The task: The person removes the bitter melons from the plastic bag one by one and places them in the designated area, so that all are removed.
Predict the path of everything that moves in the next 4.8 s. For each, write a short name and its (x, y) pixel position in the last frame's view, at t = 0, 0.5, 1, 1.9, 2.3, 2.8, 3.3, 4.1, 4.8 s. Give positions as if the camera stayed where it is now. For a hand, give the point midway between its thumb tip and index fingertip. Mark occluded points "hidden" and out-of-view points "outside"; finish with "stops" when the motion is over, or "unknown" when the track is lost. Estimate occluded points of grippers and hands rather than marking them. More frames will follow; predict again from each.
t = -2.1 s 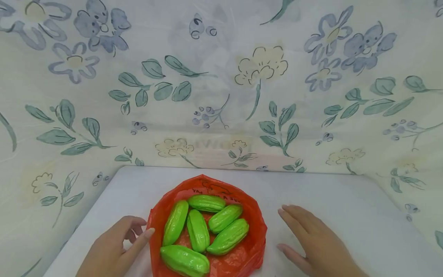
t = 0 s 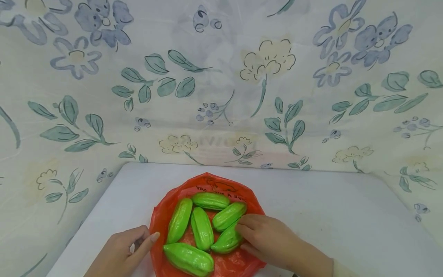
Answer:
green bitter melon: (229, 239) (228, 240) (226, 239) (228, 232) (237, 228) (263, 214) (281, 208) (291, 213) (290, 221)
right hand: (227, 237) (225, 233) (223, 231) (223, 233) (230, 230) (252, 219) (268, 210) (279, 213) (278, 219)

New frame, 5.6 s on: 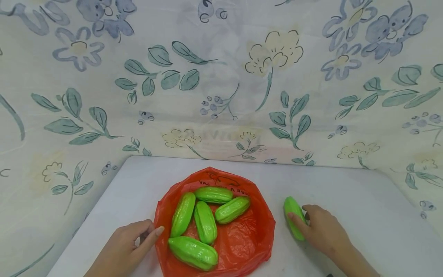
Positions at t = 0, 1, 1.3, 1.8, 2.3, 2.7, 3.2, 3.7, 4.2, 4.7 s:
green bitter melon: (194, 253) (194, 253) (194, 253) (194, 253) (194, 253) (193, 254) (192, 254) (195, 253) (198, 250) (203, 247)
right hand: (283, 212) (241, 214) (216, 224) (197, 246) (198, 257) (197, 262) (198, 264) (199, 262) (202, 256) (207, 252)

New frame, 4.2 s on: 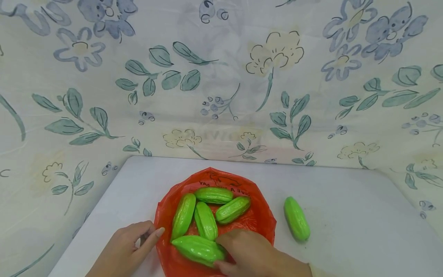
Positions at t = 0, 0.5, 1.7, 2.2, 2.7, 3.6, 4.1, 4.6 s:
green bitter melon: (199, 250) (204, 247) (219, 235) (231, 228) (247, 222) (277, 212) (289, 210) (301, 207)
right hand: (203, 256) (208, 253) (222, 239) (233, 233) (247, 230) (275, 223) (286, 220) (296, 219)

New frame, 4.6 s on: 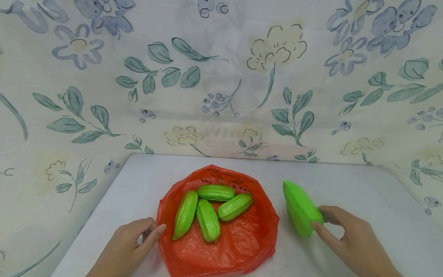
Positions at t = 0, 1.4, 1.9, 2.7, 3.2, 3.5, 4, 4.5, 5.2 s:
green bitter melon: (303, 205) (321, 205) (321, 208) (319, 212) stops
right hand: (299, 217) (316, 215) (315, 216) (314, 218) (314, 217) (315, 215) (314, 209) (292, 199) (233, 210)

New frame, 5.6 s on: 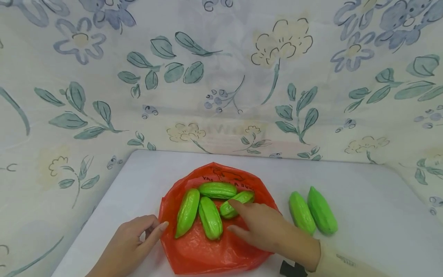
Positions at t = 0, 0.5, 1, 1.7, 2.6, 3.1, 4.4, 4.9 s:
green bitter melon: (237, 204) (238, 205) (237, 210) (233, 214) (234, 216) (235, 214) (245, 208) (256, 205)
right hand: (217, 214) (216, 215) (218, 228) (230, 224) (228, 221) (229, 219) (239, 213) (249, 210)

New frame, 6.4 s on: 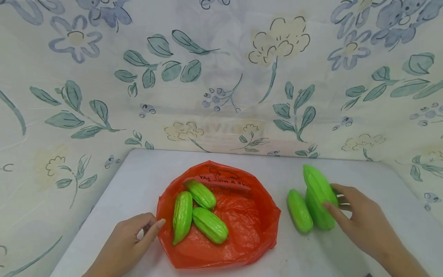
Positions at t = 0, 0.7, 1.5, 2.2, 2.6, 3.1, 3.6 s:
green bitter melon: (320, 189) (339, 199) (336, 206) stops
right hand: (313, 194) (331, 200) (329, 206) (329, 203) (322, 197) (271, 197) (219, 216)

